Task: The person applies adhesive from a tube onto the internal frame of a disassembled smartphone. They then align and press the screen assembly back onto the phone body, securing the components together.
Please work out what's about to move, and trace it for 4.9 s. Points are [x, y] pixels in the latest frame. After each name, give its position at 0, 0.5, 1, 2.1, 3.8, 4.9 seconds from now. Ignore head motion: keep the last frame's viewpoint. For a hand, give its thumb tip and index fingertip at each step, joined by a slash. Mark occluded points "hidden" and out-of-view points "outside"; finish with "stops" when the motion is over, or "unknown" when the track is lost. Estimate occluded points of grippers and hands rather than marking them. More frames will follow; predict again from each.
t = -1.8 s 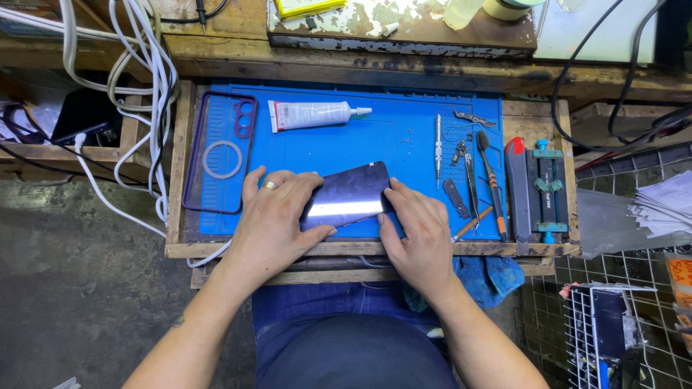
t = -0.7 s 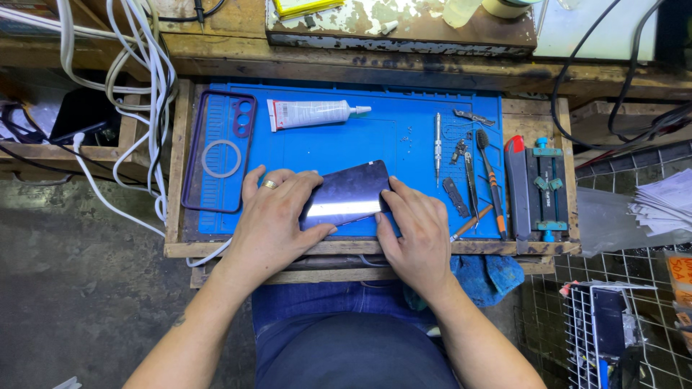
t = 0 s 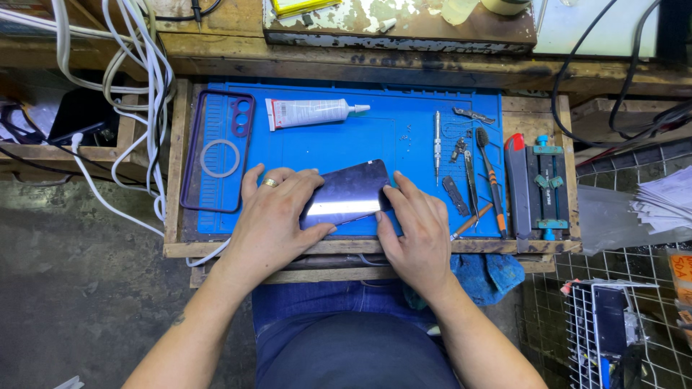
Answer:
left hand: [330, 230]/[319, 179] [328, 233]/[316, 186] [296, 240]/[281, 198] [341, 224]/[327, 201] [341, 223]/[330, 198] [331, 233]/[318, 188]

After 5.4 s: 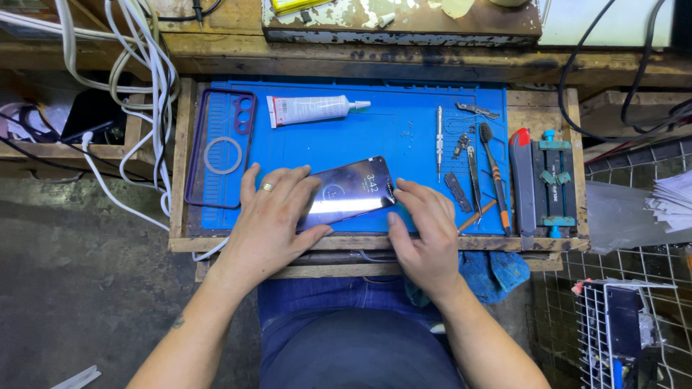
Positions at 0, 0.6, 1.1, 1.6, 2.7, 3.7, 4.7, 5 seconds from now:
white adhesive tube: [309, 109] [309, 109] [309, 109] [309, 109] [309, 109] [299, 106] [480, 193] [513, 202]
small white tube cap: [362, 105] [362, 105] [362, 105] [362, 105] [362, 105] hidden [380, 218] [389, 230]
phone screen assembly: [342, 194] [343, 190] [338, 205] [344, 225] [344, 228] [334, 236] [421, 215] [421, 215]
smartphone body frame: [342, 198] [343, 193] [337, 208] [344, 228] [343, 234] [330, 245] hidden hidden
left hand: [325, 232]/[317, 182] [336, 229]/[332, 170] [332, 235]/[326, 193] [335, 261]/[340, 197] [317, 263]/[314, 213] [301, 243]/[291, 211] [395, 194]/[397, 193] [411, 204]/[410, 207]
right hand: [393, 217]/[398, 193] [388, 381]/[361, 371] [424, 228]/[415, 208] [418, 230]/[412, 209] [406, 242]/[420, 201] [317, 121]/[310, 97] [461, 204]/[472, 177] [504, 214]/[509, 192]

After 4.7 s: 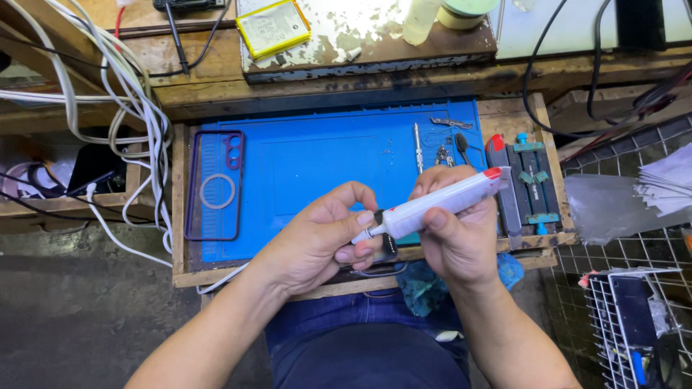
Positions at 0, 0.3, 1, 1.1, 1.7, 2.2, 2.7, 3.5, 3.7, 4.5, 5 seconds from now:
white adhesive tube: [443, 204] [474, 209] [479, 182] [471, 183] [469, 200] [451, 210] [436, 217] [436, 220] [437, 220] [445, 225] [404, 212]
small white tube cap: [361, 236] [367, 247] [342, 216] [339, 213] [324, 194] stops
phone screen assembly: [383, 240] [383, 240] [383, 240] [383, 240] [350, 238] [348, 236] [345, 237] [343, 237] [344, 237] [334, 234] [221, 239]
smartphone body frame: hidden hidden [383, 246] [383, 246] [351, 241] [348, 239] [346, 241] [346, 242] [346, 242] [344, 239] [325, 247]
left hand: [369, 212]/[372, 211] [384, 220]/[385, 223] [359, 192]/[358, 168] [366, 206]/[367, 182] [350, 268]/[353, 221] [348, 263]/[352, 220] [346, 264]/[351, 220] [347, 262]/[348, 227] [345, 262]/[346, 230] [341, 267]/[350, 213] [265, 282]/[238, 203]
right hand: [429, 216]/[439, 190] [469, 221]/[473, 201] [502, 171]/[475, 173] [498, 175]/[468, 176] [488, 192]/[465, 191] [464, 203]/[446, 201] [448, 208]/[429, 210] [450, 212]/[431, 212] [450, 213]/[432, 214] [468, 214]/[443, 211] [431, 209]/[404, 207]

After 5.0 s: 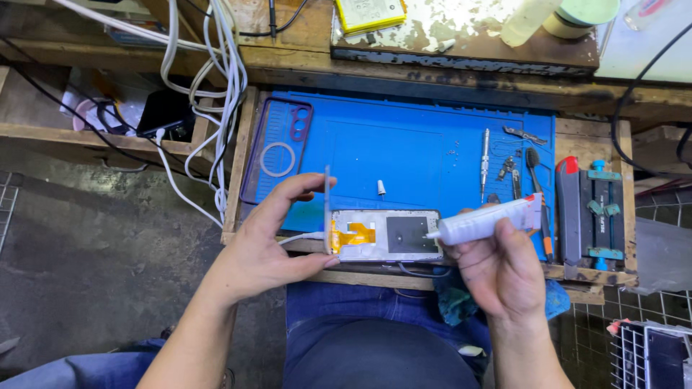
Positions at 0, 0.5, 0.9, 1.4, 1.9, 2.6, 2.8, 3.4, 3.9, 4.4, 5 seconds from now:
white adhesive tube: [487, 221] [391, 196] [376, 197] [372, 200] [370, 200] [372, 201] [374, 199] [382, 199] [377, 202] [386, 203] [402, 204]
phone screen assembly: [328, 211] [265, 222] [266, 220] [268, 221] [267, 222] [266, 223] [266, 223] [268, 223] [270, 223] [274, 225] [279, 226]
left hand: [333, 262]/[323, 178] [304, 270]/[278, 180] [300, 273]/[273, 184] [299, 273]/[272, 184] [299, 274]/[272, 185] stops
right hand: [510, 225]/[479, 217] [387, 206]/[388, 192] [370, 207]/[370, 193] [366, 211]/[368, 198] [366, 210]/[366, 198] [368, 208]/[367, 196] [368, 207]/[368, 196] [375, 208]/[377, 198] [370, 210]/[372, 199] [379, 210]/[380, 199] [395, 210]/[396, 201]

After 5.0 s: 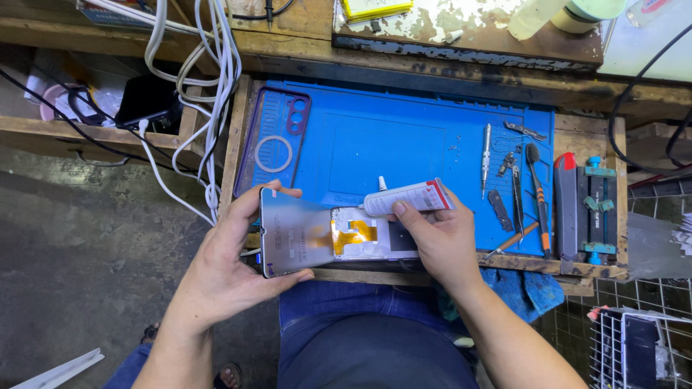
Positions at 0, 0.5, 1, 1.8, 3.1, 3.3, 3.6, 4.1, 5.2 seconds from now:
white adhesive tube: [405, 200] [424, 200] [443, 203] [471, 207] [512, 213] [505, 215] [501, 214] [505, 215] [508, 224]
phone screen assembly: [295, 234] [298, 235] [303, 236] stops
left hand: [306, 277]/[276, 186] [308, 278]/[280, 186] [313, 278]/[286, 186] [315, 276]/[295, 186] stops
right hand: [398, 206]/[399, 196] [416, 207]/[416, 197] [435, 209]/[434, 201] [462, 212]/[461, 202] [503, 214]/[502, 206] [496, 217]/[495, 210] [492, 216]/[490, 212] [495, 217]/[493, 211] [499, 223]/[497, 219]

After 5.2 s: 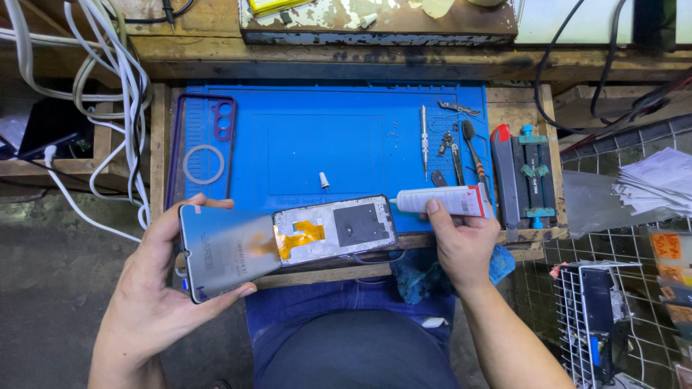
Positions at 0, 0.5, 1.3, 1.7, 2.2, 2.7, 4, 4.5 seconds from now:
white adhesive tube: [441, 201] [444, 207] [452, 220] [453, 221] [453, 222] [454, 225] [470, 211] [353, 274]
phone screen assembly: [228, 251] [229, 251] [228, 252] [229, 251] [230, 251] [229, 252] [236, 247] [256, 214]
left hand: [247, 290]/[202, 198] [248, 290]/[203, 198] [249, 290]/[202, 199] [249, 292]/[202, 198] [250, 291]/[203, 199] [250, 292]/[204, 199] [254, 289]/[212, 196] [259, 275]/[225, 161]
right hand: [433, 202]/[431, 198] [436, 208]/[439, 200] [445, 224]/[446, 213] [446, 224]/[448, 213] [446, 226]/[448, 215] [447, 229]/[448, 216] [468, 219]/[466, 205] [352, 288]/[352, 262]

